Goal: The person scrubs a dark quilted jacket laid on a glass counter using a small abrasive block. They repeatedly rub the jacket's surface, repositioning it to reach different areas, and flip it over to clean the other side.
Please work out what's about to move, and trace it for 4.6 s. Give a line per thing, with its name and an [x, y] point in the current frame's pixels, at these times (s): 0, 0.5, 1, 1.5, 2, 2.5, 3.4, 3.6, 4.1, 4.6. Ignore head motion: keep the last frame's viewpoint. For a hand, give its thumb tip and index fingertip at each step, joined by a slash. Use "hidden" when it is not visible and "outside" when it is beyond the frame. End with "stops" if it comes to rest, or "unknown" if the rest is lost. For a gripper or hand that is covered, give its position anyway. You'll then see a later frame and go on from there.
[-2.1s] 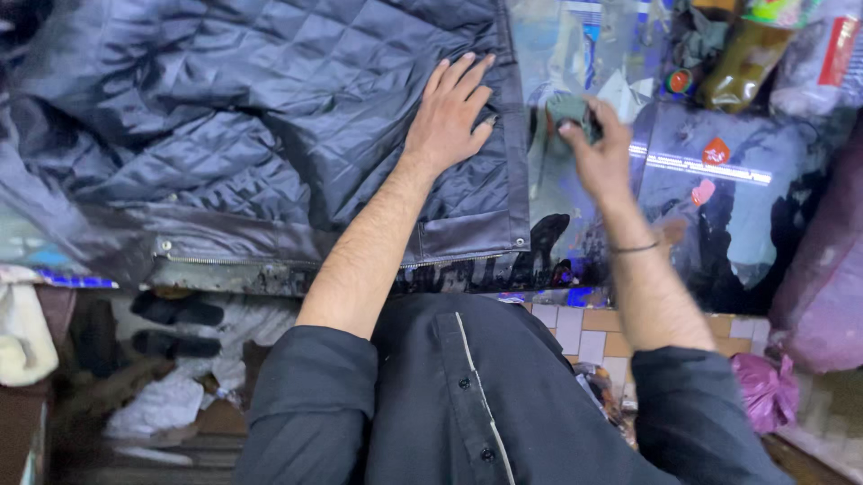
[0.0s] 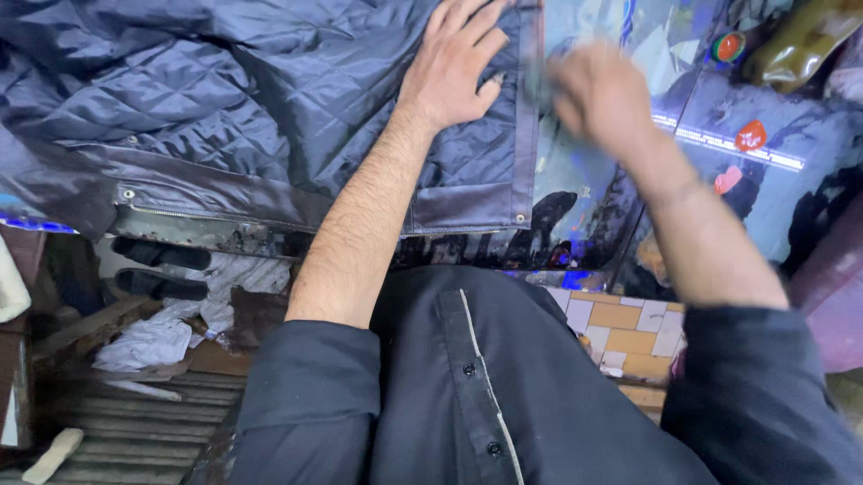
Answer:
dark leather jacket with quilted lining: [270, 115] [274, 94] [309, 75] [348, 54] [353, 60] [370, 70] [323, 67] [319, 83] [373, 94] [367, 92]
green and orange sponge block: [542, 84] [526, 242] [571, 245] [641, 179] [613, 137] [588, 155] [535, 158] [402, 165] [335, 179] [329, 176]
right hand: [559, 105]/[552, 75] [544, 253]/[533, 226] [565, 255]/[572, 232] [639, 197]/[650, 173] [651, 152]/[645, 125] [601, 178]/[596, 151] [522, 182]/[520, 152] [444, 176]/[438, 151] [344, 195]/[338, 162] [361, 200]/[357, 166]

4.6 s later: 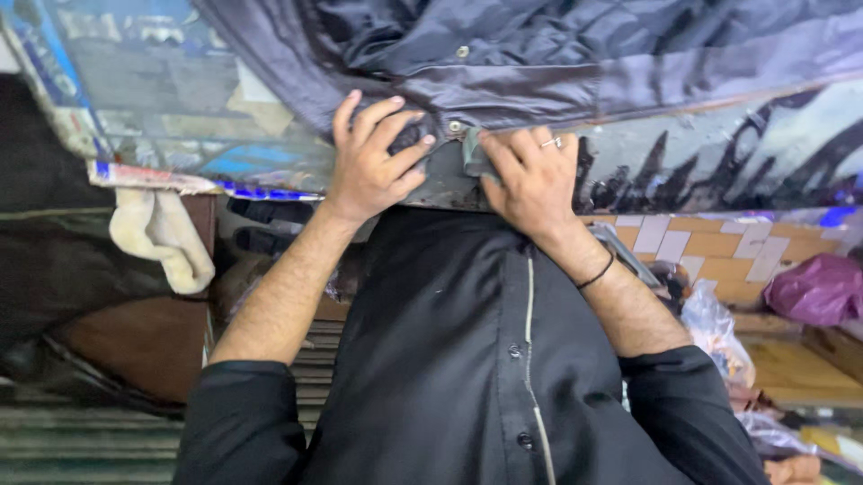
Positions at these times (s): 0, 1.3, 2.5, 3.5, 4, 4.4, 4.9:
dark leather jacket with quilted lining: [526, 47] outside outside outside outside outside outside
green and orange sponge block: [476, 151] [836, 119] outside outside outside outside [733, 96]
left hand: [423, 171]/[425, 144] [422, 156]/[425, 123] [800, 35]/outside [805, 45]/outside [791, 47]/[845, 33] [721, 31]/[779, 5] [739, 32]/[801, 2]
right hand: [508, 175]/[511, 140] [779, 141]/[810, 118] outside outside unknown

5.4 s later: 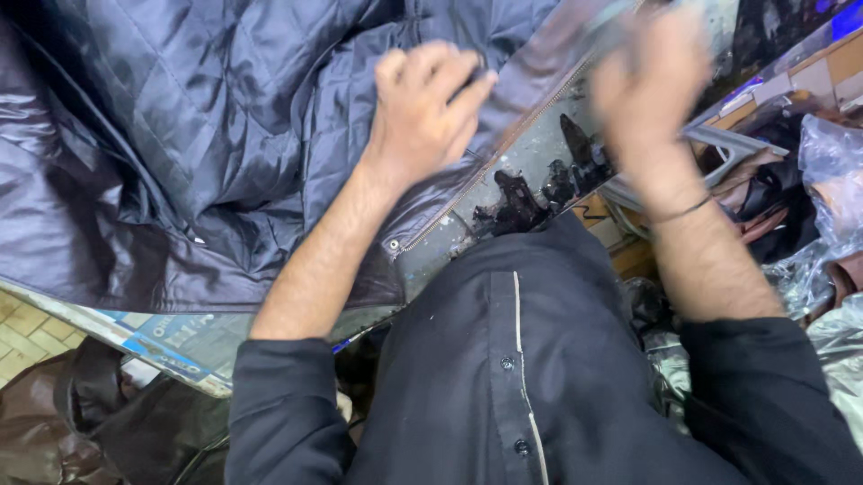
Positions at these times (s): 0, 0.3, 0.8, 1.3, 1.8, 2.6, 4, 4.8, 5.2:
dark leather jacket with quilted lining: [249, 128] [270, 124] [269, 124] [275, 136] [292, 143] [356, 150] [315, 203] [348, 180] [375, 162]
green and orange sponge block: [618, 34] [658, 31] [564, 48] [558, 98] [454, 186] [433, 207] [375, 240] [432, 233] [434, 177]
left hand: [459, 112]/[479, 80] [462, 121]/[482, 67] [475, 100]/[498, 35] [462, 125]/[475, 86] [461, 82]/[458, 66] [354, 189]/[331, 145] [298, 252]/[290, 241] [326, 249]/[252, 211] [385, 233]/[329, 184]
right hand: [592, 99]/[579, 65] [612, 91]/[598, 71] [569, 86]/[551, 75] [580, 114]/[572, 98] [489, 178]/[480, 160] [473, 192]/[460, 176] [384, 243]/[361, 232] [444, 233]/[426, 216] [436, 202]/[413, 187]

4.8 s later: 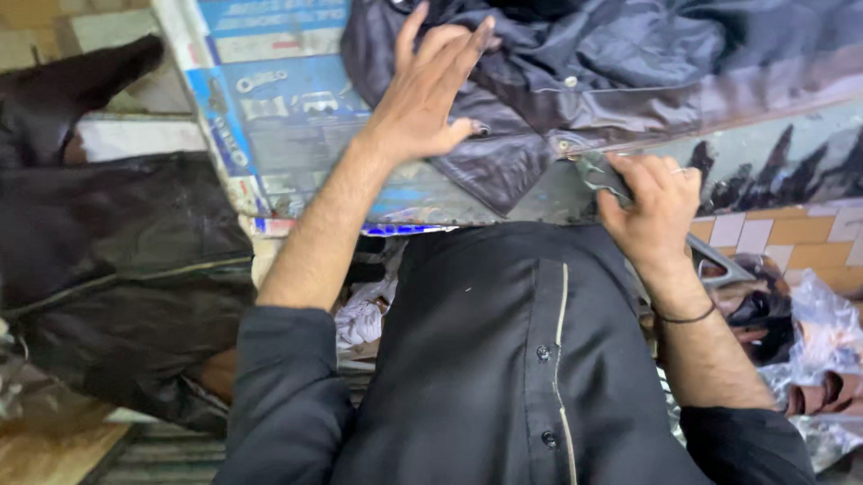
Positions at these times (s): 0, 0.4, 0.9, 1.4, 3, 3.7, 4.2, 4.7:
dark leather jacket with quilted lining: [593, 67] [603, 71] [598, 66] [543, 40] outside outside outside outside
green and orange sponge block: [600, 175] [648, 122] [647, 96] [745, 121] hidden outside outside outside
left hand: [477, 129]/[488, 31] [534, 151]/[559, 61] [537, 153]/[554, 65] [669, 62]/[674, 41] [525, 173]/[543, 147] [555, 186]/[594, 143] [536, 190]/[557, 156] [526, 195]/[544, 161]
right hand: [606, 182]/[614, 154] [620, 149]/[627, 118] [635, 120]/[649, 94] [701, 142]/[728, 115] unknown

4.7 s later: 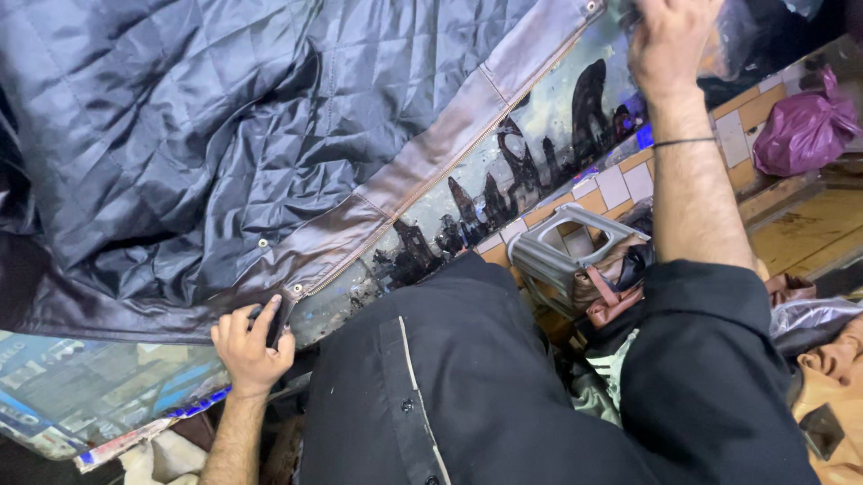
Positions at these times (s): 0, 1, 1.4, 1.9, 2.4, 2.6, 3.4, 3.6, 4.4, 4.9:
dark leather jacket with quilted lining: [236, 141] [170, 152] [51, 120] [4, 169] [7, 62] [172, 70] [267, 160] [255, 167] [246, 69] [280, 100]
green and orange sponge block: [626, 11] [263, 281] [229, 238] outside outside outside [441, 12] [478, 4] outside outside
left hand: [285, 332]/[277, 301] [240, 367]/[225, 353] outside outside outside [187, 246]/[187, 239] [294, 344]/[246, 354] [358, 240]/[327, 210] [390, 131]/[356, 70] [502, 36]/outside
right hand: [647, 29]/[628, 20] [265, 267]/[254, 252] [236, 229]/[232, 207] outside outside outside outside outside outside outside

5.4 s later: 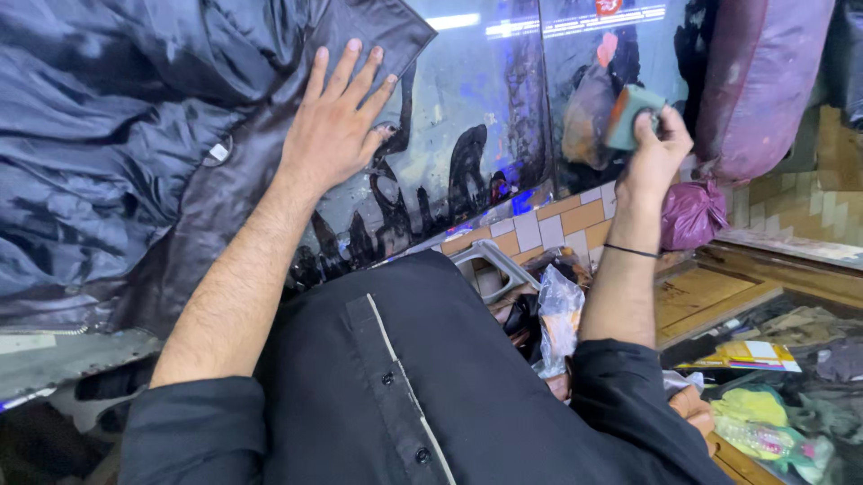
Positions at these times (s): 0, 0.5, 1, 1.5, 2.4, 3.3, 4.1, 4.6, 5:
dark leather jacket with quilted lining: [148, 141] [152, 158] [146, 172] [145, 183] [126, 191] [119, 195] [119, 186] [101, 189] [72, 195]
green and orange sponge block: [635, 119] [643, 97] [585, 139] [616, 113] [643, 107] [594, 120] [579, 148] [582, 121] [594, 128]
left hand: [388, 133]/[391, 76] [387, 134]/[389, 80] [385, 140]/[389, 86] [384, 138]/[386, 88] [384, 133]/[385, 84] [382, 132]/[382, 84] [382, 135]/[384, 80] [382, 144]/[381, 84] [350, 80]/[338, 25]
right hand: [637, 109]/[640, 100] [617, 113]/[624, 104] [602, 131]/[601, 123] [620, 128]/[630, 103] [629, 126]/[625, 108] [593, 133]/[607, 108] [596, 142]/[587, 131] [598, 135]/[594, 123] [593, 139]/[599, 119]

